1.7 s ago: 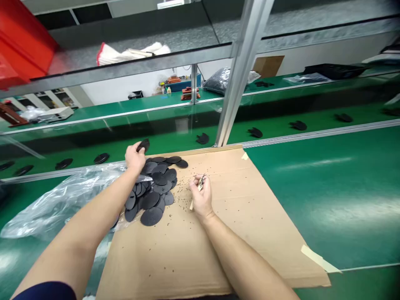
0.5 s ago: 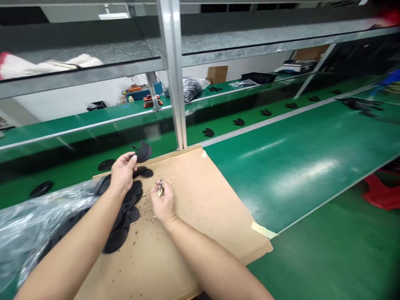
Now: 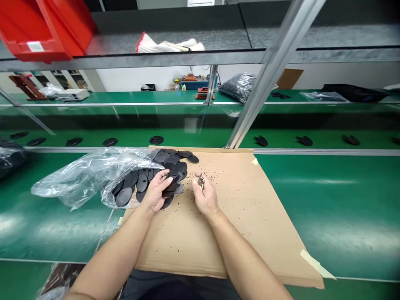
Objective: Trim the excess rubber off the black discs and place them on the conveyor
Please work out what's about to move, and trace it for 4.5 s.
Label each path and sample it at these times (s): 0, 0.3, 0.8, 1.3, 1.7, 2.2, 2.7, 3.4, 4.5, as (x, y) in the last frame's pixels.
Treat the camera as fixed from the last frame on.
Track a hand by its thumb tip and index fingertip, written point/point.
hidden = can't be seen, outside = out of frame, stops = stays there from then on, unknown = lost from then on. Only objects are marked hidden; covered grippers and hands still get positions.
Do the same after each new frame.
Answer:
metal cutting pliers: (201, 182) (187, 187) (184, 189) (184, 189) (190, 184) (189, 187) (182, 192) (180, 194) (179, 185)
black layered rubber piece: (170, 183) (166, 184) (165, 185) (165, 185) (165, 179) (166, 179) (167, 185) (170, 188) (159, 172)
left hand: (172, 178)/(168, 171) (167, 175)/(167, 175) (169, 176)/(169, 174) (169, 175)/(168, 175) (172, 179)/(166, 172) (165, 176)/(166, 169) (169, 175)/(171, 173) (172, 178)/(174, 176) (164, 175)/(160, 173)
right hand: (192, 182)/(194, 173) (185, 191)/(185, 173) (184, 192)/(181, 179) (190, 190)/(181, 180) (190, 188)/(185, 178) (188, 189)/(184, 179) (183, 195)/(177, 185) (185, 199)/(177, 187) (176, 190)/(177, 183)

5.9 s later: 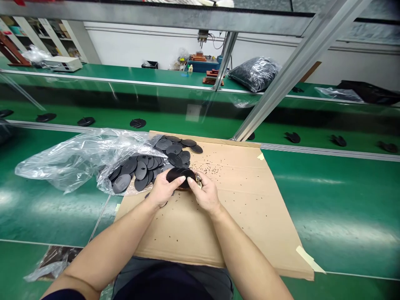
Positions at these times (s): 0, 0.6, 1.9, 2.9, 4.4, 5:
metal cutting pliers: (198, 179) (201, 179) (196, 186) (218, 174) (212, 176) (209, 175)
black layered rubber piece: (177, 176) (179, 177) (180, 175) (159, 126) stops
black layered rubber piece: (251, 136) (251, 136) hidden hidden (230, 129) (222, 134)
left hand: (184, 178)/(184, 172) (186, 178)/(183, 172) (183, 174)/(185, 173) (213, 128)/(212, 124) (231, 130)/(229, 126) (223, 132)/(216, 124)
right hand: (189, 179)/(188, 174) (189, 179)/(191, 184) (188, 184)/(185, 175) (212, 168)/(212, 170) (207, 172)/(209, 170) (202, 173)/(206, 168)

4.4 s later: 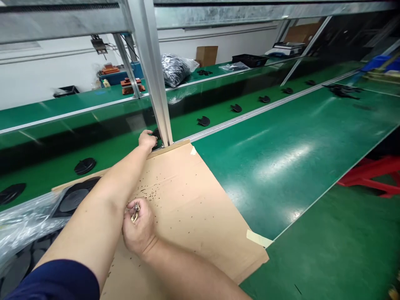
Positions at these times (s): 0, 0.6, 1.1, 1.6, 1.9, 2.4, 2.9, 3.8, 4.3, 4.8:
metal cutting pliers: (135, 213) (132, 215) (128, 215) (128, 213) (108, 228) (101, 239) (107, 234) (107, 236) (102, 244) (103, 249)
black layered rubber piece: (156, 137) (150, 146) (144, 143) (78, 205) (56, 253) (57, 256) (57, 258) (60, 249) (65, 256) (69, 257)
left hand: (157, 138)/(155, 133) (148, 144)/(139, 138) (148, 138)/(143, 138) (84, 196)/(93, 187) (60, 249)/(71, 237) (60, 252)/(72, 240) (59, 252)/(68, 246) (54, 253)/(67, 231) (71, 245)/(80, 233) (73, 247)/(84, 235)
right hand: (127, 213)/(128, 210) (120, 218)/(123, 208) (120, 220)/(122, 210) (114, 215)/(124, 191) (105, 231)/(99, 211) (99, 242)/(91, 227) (114, 234)/(97, 227) (108, 238)/(95, 229) (105, 249)/(94, 238) (104, 255)/(92, 244)

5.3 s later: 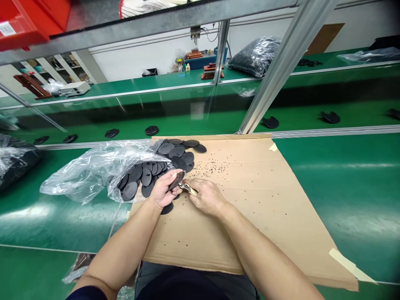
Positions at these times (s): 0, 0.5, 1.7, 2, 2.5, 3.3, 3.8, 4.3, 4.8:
metal cutting pliers: (188, 188) (193, 182) (178, 164) (204, 164) (197, 175) (197, 174) (197, 176) (195, 180) (192, 186)
black layered rubber piece: (176, 180) (166, 177) (165, 160) (168, 163) (178, 172) (176, 172) (179, 176) stops
flat black rubber disc: hidden hidden hidden (189, 161) (186, 181) (183, 174) (186, 179) (179, 175) (180, 178)
left hand: (179, 175)/(182, 172) (173, 172)/(176, 169) (160, 164)/(157, 161) (166, 165)/(166, 166) (181, 178)/(179, 171) (180, 175)/(178, 169) (183, 180)/(182, 174) (177, 173)/(179, 165) (178, 175)/(183, 168)
right hand: (192, 192)/(181, 182) (191, 186)/(185, 176) (179, 168)/(178, 163) (194, 165)/(196, 164) (193, 179)/(188, 171) (187, 174)/(189, 172) (184, 177)/(189, 179) (184, 180)/(181, 174) (185, 181)/(178, 179)

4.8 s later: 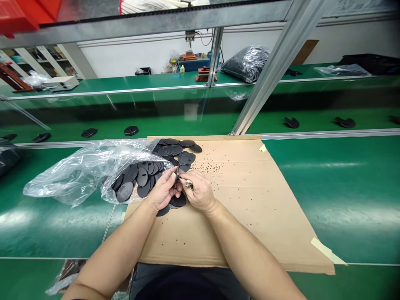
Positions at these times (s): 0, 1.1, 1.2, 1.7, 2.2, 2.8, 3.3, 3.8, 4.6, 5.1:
metal cutting pliers: (189, 184) (210, 166) (210, 167) (211, 166) (211, 166) (225, 168) (227, 167) (215, 170) (191, 176) (188, 177)
black layered rubber piece: (176, 176) (158, 130) stops
black layered rubber piece: (248, 126) (248, 126) (248, 126) (248, 126) (248, 126) (248, 126) (244, 121) (205, 154) (161, 181) (157, 173)
left hand: (176, 174)/(179, 168) (179, 147)/(180, 144) (179, 155)/(180, 153) (188, 147)/(189, 142) (181, 147)/(182, 146) (224, 127)/(221, 126) (230, 125)/(226, 117) (189, 137)/(186, 134) (169, 170)/(164, 165) (164, 168)/(164, 170)
right hand: (182, 180)/(176, 178) (204, 161)/(201, 161) (203, 162)/(202, 161) (203, 160)/(210, 158) (204, 160)/(208, 157) (224, 160)/(222, 160) (225, 160)/(222, 161) unknown

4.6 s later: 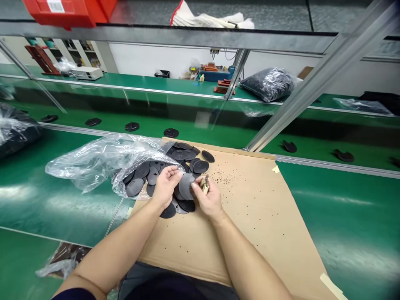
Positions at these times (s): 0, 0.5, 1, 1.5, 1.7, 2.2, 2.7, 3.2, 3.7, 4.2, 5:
metal cutting pliers: (205, 185) (201, 185) (196, 184) (196, 185) (196, 183) (200, 182) (192, 188) (186, 191) (187, 192) (186, 192) (194, 189)
black layered rubber piece: (186, 186) (179, 177) (180, 176) (180, 177) (181, 177) (176, 172) (175, 178) (178, 184) (179, 186) (179, 184) (174, 170)
left hand: (183, 174)/(178, 169) (179, 171)/(178, 173) (178, 172)/(174, 174) (179, 172)/(174, 175) (180, 172)/(174, 175) (178, 170)/(175, 167) (177, 170)/(178, 167) (183, 175)/(184, 173) (183, 175)/(184, 174) (184, 174)/(185, 175) (174, 167)/(172, 162)
right hand: (193, 184)/(195, 183) (195, 185)/(195, 177) (194, 187)/(192, 183) (199, 187)/(193, 183) (200, 188)/(194, 180) (198, 185)/(195, 179) (191, 191)/(187, 186) (186, 196)/(183, 184) (192, 197)/(184, 188) (190, 197)/(183, 188) (190, 194)/(189, 187)

